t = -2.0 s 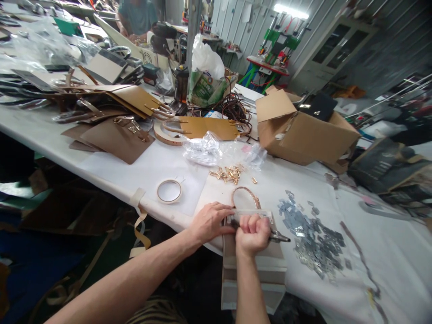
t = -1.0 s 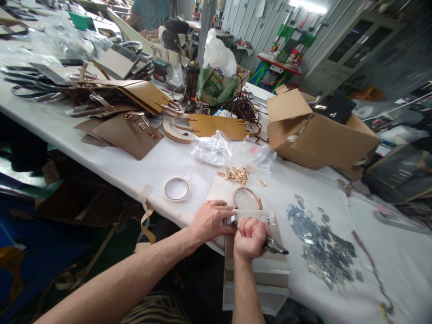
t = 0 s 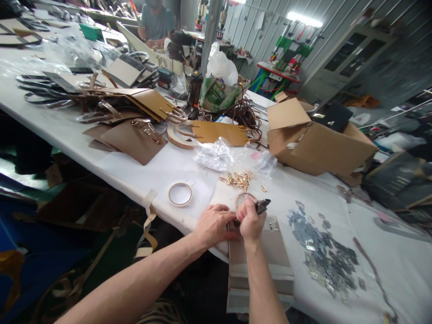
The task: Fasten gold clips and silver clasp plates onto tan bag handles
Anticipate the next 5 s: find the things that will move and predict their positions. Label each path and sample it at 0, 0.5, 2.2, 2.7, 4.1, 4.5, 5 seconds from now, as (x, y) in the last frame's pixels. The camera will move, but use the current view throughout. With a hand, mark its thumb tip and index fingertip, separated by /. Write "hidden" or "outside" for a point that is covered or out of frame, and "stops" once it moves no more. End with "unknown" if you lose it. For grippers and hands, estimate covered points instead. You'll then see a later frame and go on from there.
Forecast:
dark metal pliers: (258, 208) (259, 227) hidden hidden hidden hidden hidden
tan bag panel with grey lining and clasp plates: (269, 259) (269, 261) (253, 268) stops
long beige tape strip: (149, 227) (149, 227) (143, 229) (139, 226) (146, 211) (142, 206) (73, 219)
left hand: (238, 240)/(239, 221) (238, 239)/(240, 220) (131, 197)/(137, 200) (152, 194)/(150, 189) (164, 175)/(162, 175) (154, 171)/(156, 168) outside
right hand: (246, 197)/(247, 215) (257, 211)/(254, 230) (194, 255)/(195, 240) (146, 216)/(144, 220) (156, 215)/(160, 197) (143, 216)/(158, 195) (124, 232)/(114, 220)

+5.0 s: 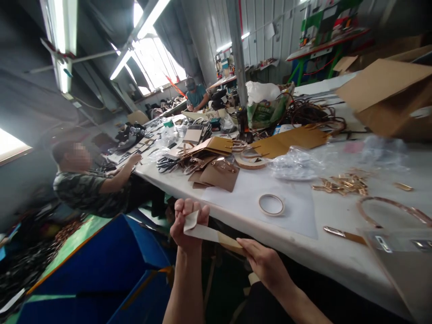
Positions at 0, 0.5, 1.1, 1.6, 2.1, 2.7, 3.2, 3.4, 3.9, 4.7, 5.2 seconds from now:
tan bag panel with grey lining and clasp plates: (408, 279) (408, 279) (408, 279) (408, 279) (408, 279) outside outside outside outside stops
long beige tape strip: (216, 237) (238, 256) hidden hidden (301, 268) (292, 273) (287, 266) (286, 264) (275, 263) (320, 290) (286, 273)
left hand: (182, 214)/(181, 210) (235, 220)/(239, 206) (410, 323)/outside (427, 314)/(430, 296) outside (404, 292)/(402, 310) (372, 268)/(371, 272) (365, 261)/(350, 242) (362, 271)/(357, 221) (357, 262)/(356, 278) (387, 306)/(390, 321)
right hand: (246, 250)/(234, 239) (265, 295)/(256, 288) (391, 301)/(352, 259) outside/(430, 315) outside outside outside outside (418, 273)/(395, 237) outside outside

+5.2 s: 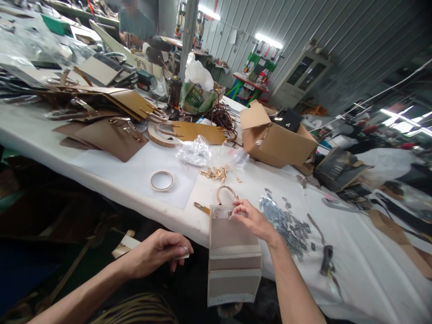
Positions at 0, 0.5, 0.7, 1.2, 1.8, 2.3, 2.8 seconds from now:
long beige tape strip: (130, 244) (132, 238) (133, 236) (128, 236) (123, 239) (143, 241) (130, 228)
left hand: (190, 251)/(191, 258) (186, 239)/(188, 246) (184, 236)/(188, 244) (185, 227)/(184, 195) (177, 240)/(190, 210) (171, 212)/(174, 216) (139, 199)/(143, 197)
right hand: (234, 215)/(235, 217) (232, 214)/(231, 214) (232, 210)/(230, 208) (236, 208)/(234, 206) (187, 236)/(183, 239) (203, 262)/(198, 262) (224, 218)/(224, 217)

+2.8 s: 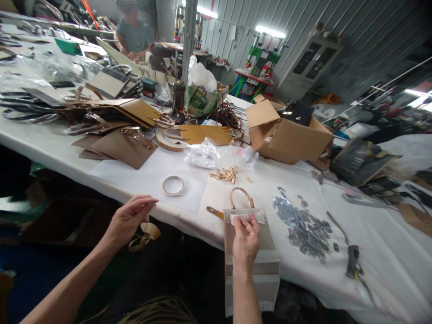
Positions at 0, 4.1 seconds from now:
left hand: (154, 206)/(156, 203) (190, 147)/(183, 136)

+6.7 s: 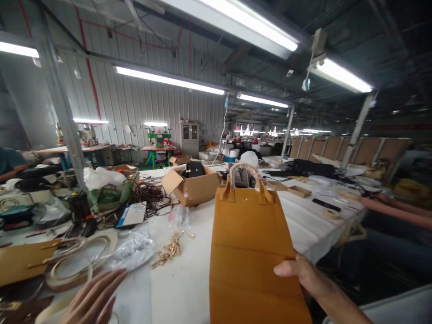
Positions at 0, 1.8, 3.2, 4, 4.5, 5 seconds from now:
tan bag panel with handles: (251, 257) (204, 304) stops
right hand: (278, 268)/(256, 248) (214, 301)/(215, 289) outside outside outside (189, 286)/(191, 289)

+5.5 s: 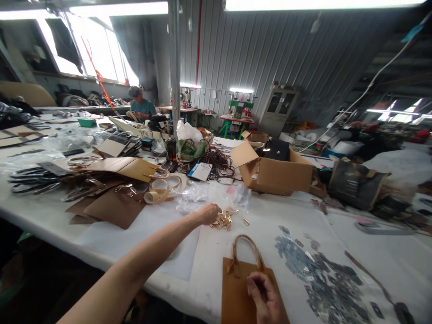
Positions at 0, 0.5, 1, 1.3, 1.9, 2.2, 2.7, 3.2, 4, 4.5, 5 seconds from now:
small gold clasp: hidden hidden (225, 208) (210, 253) (201, 279) (199, 282) (199, 289) (203, 303) (217, 305) (207, 311) outside
left hand: (214, 216)/(223, 214) (233, 209)/(230, 206) (231, 208)/(229, 207) (206, 251)/(209, 242) (193, 275)/(201, 273) (191, 278)/(202, 279) (190, 288)/(199, 297) (195, 294)/(203, 309) outside/(213, 302) (198, 321)/(209, 297) outside/(195, 318)
right hand: (250, 281)/(250, 279) (248, 279)/(250, 279) (249, 280)/(251, 277) (244, 276)/(247, 275) (209, 280)/(211, 272) (206, 284)/(209, 275) (212, 292)/(214, 276) (206, 307)/(206, 294) (219, 304)/(213, 297) (209, 308)/(208, 300) (195, 312)/(191, 313)

